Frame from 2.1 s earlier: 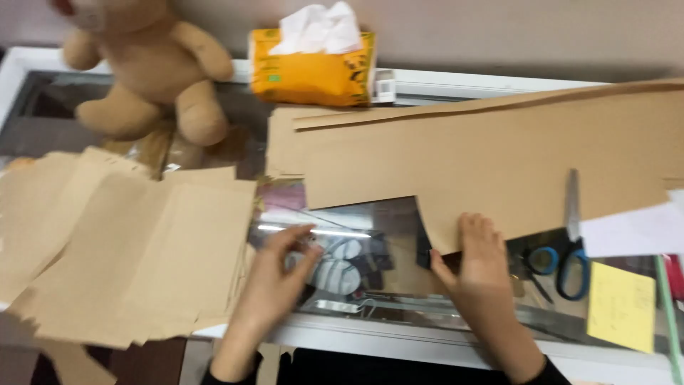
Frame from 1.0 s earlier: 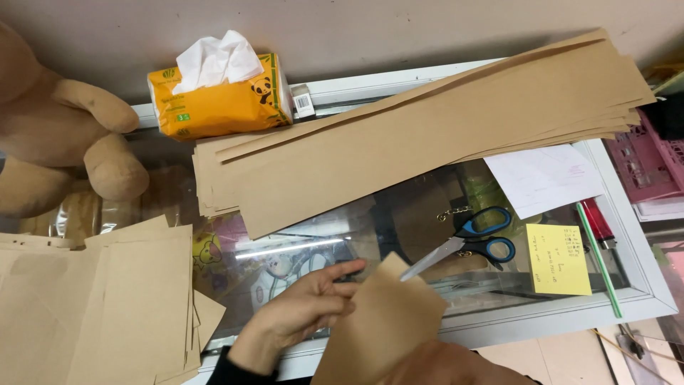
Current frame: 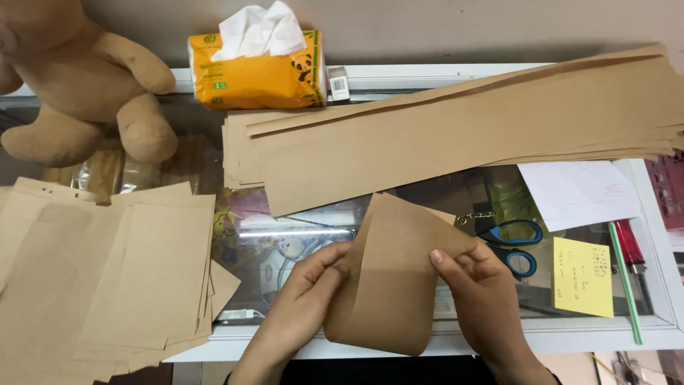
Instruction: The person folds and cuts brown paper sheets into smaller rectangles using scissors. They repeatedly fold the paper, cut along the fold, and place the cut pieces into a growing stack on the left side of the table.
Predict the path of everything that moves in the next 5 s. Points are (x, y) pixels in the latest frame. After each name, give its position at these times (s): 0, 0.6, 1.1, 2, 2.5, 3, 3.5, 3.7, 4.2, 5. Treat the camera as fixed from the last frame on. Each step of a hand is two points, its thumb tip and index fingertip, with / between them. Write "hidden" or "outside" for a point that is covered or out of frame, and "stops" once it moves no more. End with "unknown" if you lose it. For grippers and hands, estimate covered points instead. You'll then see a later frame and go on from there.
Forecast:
small brown paper sheet: (390, 276) (399, 281) (406, 297) (405, 304) (407, 263) (377, 259) (394, 322) (417, 338) (411, 290) (381, 271)
left hand: (344, 262)/(374, 249) (372, 264)/(377, 264) (386, 274)/(391, 282) (388, 275)/(395, 281) (332, 241)/(331, 255) (302, 221)/(309, 223) (395, 289)/(377, 296) (414, 321)/(389, 323) (364, 306)/(356, 308) (338, 260)/(330, 247)
right hand: (436, 254)/(435, 237) (465, 252)/(488, 220) (428, 253)/(420, 243) (430, 252)/(423, 244) (479, 228)/(478, 225) (445, 247)/(442, 250) (400, 302)/(410, 301) (427, 311)/(432, 308) (465, 296)/(460, 297) (429, 293)/(427, 290)

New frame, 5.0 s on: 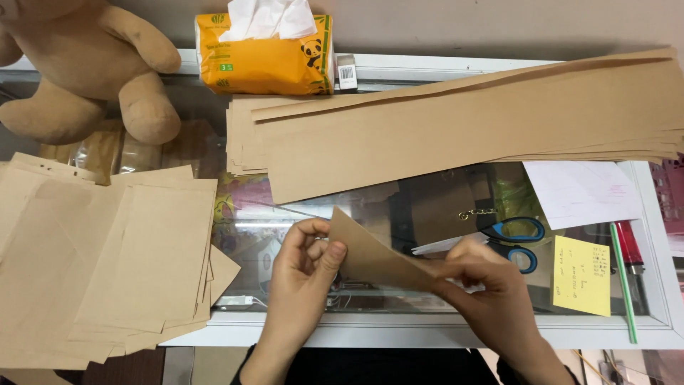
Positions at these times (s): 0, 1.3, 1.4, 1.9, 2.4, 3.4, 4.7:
blue and black scissors: (487, 238) (492, 252) (484, 264) (422, 316) (392, 290) (392, 290) (387, 283)
small brown paper sheet: (383, 259) (357, 230) (352, 229) (342, 226) (345, 236) (344, 238) (353, 250)
left hand: (341, 245)/(332, 233) (316, 225)/(340, 198) (312, 224)/(335, 196) (301, 218)/(317, 182) (307, 228)/(327, 192) (307, 230)/(327, 193) (314, 239)/(336, 203)
right hand: (429, 283)/(427, 279) (512, 288)/(508, 251) (514, 307)/(501, 264) (466, 338)/(433, 313) (446, 307)/(414, 286) (444, 310)/(414, 291) (436, 312)/(415, 282)

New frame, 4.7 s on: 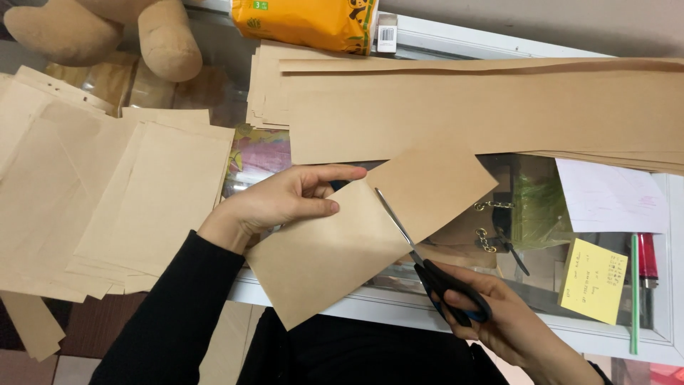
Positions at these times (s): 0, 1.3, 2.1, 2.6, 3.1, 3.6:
blue and black scissors: (419, 262) (420, 262) (559, 231) (547, 229) (522, 213) (530, 204)
small brown paper sheet: (376, 225) (377, 228) (415, 206) (433, 209) (466, 209) (462, 220)
left hand: (338, 208)/(364, 173) (348, 219)/(378, 180) (411, 165)/(415, 145) (432, 199)/(411, 161) (453, 190)/(442, 187) (445, 210)/(438, 207)
right hand: (448, 299)/(428, 266) (438, 295)/(422, 261) (537, 260)/(576, 231) (532, 258)/(568, 232) (526, 251)/(550, 219) (495, 247)/(557, 180)

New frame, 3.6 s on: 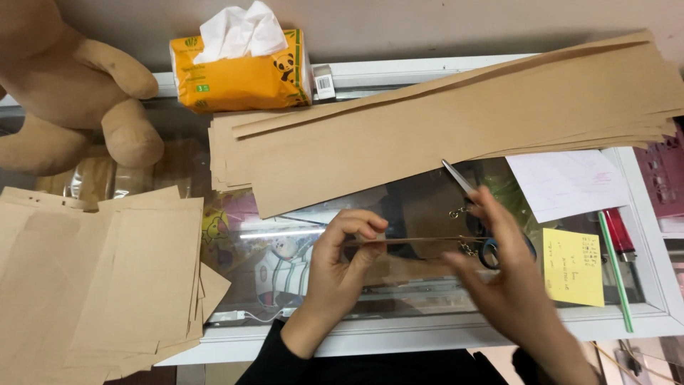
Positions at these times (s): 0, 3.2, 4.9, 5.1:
blue and black scissors: (479, 209) (517, 234) stops
small brown paper sheet: (406, 242) (150, 244) stops
long brown paper strip: hidden (371, 168) (356, 223) (358, 222)
left hand: (380, 240)/(373, 239) (280, 216)/(251, 191) unknown

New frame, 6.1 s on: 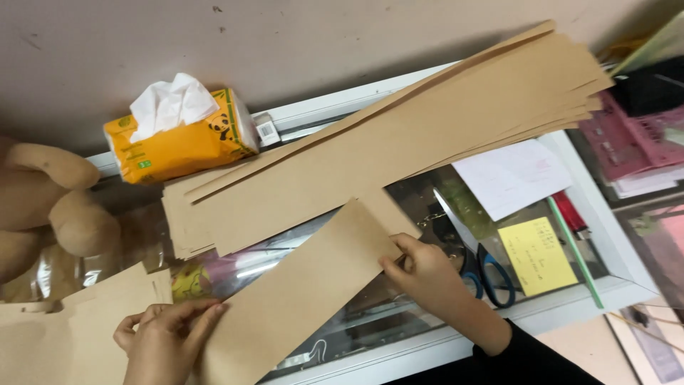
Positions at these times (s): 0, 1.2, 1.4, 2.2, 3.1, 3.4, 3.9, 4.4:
long brown paper strip: (299, 289) (309, 289) (313, 290) (294, 310) (274, 332) (270, 334) (273, 335) (300, 308)
left hand: (225, 312)/(220, 308) (244, 304)/(231, 290) (290, 297)/(277, 273) (361, 317)/(355, 277) (343, 261)/(351, 263) (335, 263)/(347, 263) (338, 263)/(349, 264) (384, 281)/(371, 246)
right hand: (384, 261)/(383, 250) (393, 254)/(402, 236) (394, 256)/(403, 229) (378, 247)/(396, 221) (384, 278)/(387, 250) (388, 273)/(391, 253) (389, 272)/(389, 255) (399, 242)/(400, 237)

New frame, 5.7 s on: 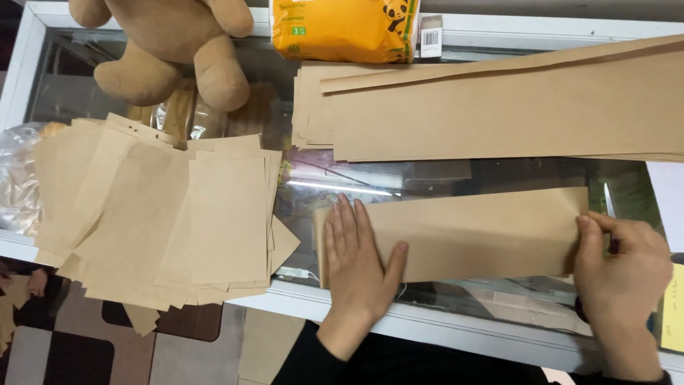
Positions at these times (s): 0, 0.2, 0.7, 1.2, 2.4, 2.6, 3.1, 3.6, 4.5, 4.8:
blue and black scissors: (611, 209) (611, 209) (611, 209) (611, 209) (611, 209) (611, 209) (632, 279) (637, 281) (615, 231) hidden
long brown paper strip: (449, 235) (451, 240) (458, 238) (453, 236) (447, 238) (448, 238) (438, 241) (456, 253) (534, 175) (643, 275)
left hand: (402, 241)/(354, 199) (398, 248)/(360, 206) (378, 233)/(346, 191) (365, 209)/(315, 174) (376, 217)/(329, 180) (373, 225)/(331, 184) (327, 246)/(336, 209) (331, 235)/(328, 235) (493, 262)/(480, 236) (538, 339)/(546, 303)
right hand: (586, 221)/(589, 219) (592, 223)/(594, 222) (599, 227)/(598, 227) (600, 232)/(600, 231) (544, 233)/(576, 201) (553, 240)/(580, 206) (642, 327)/(647, 305) (638, 325)/(656, 296) (574, 270)/(568, 254) (573, 327)/(563, 286)

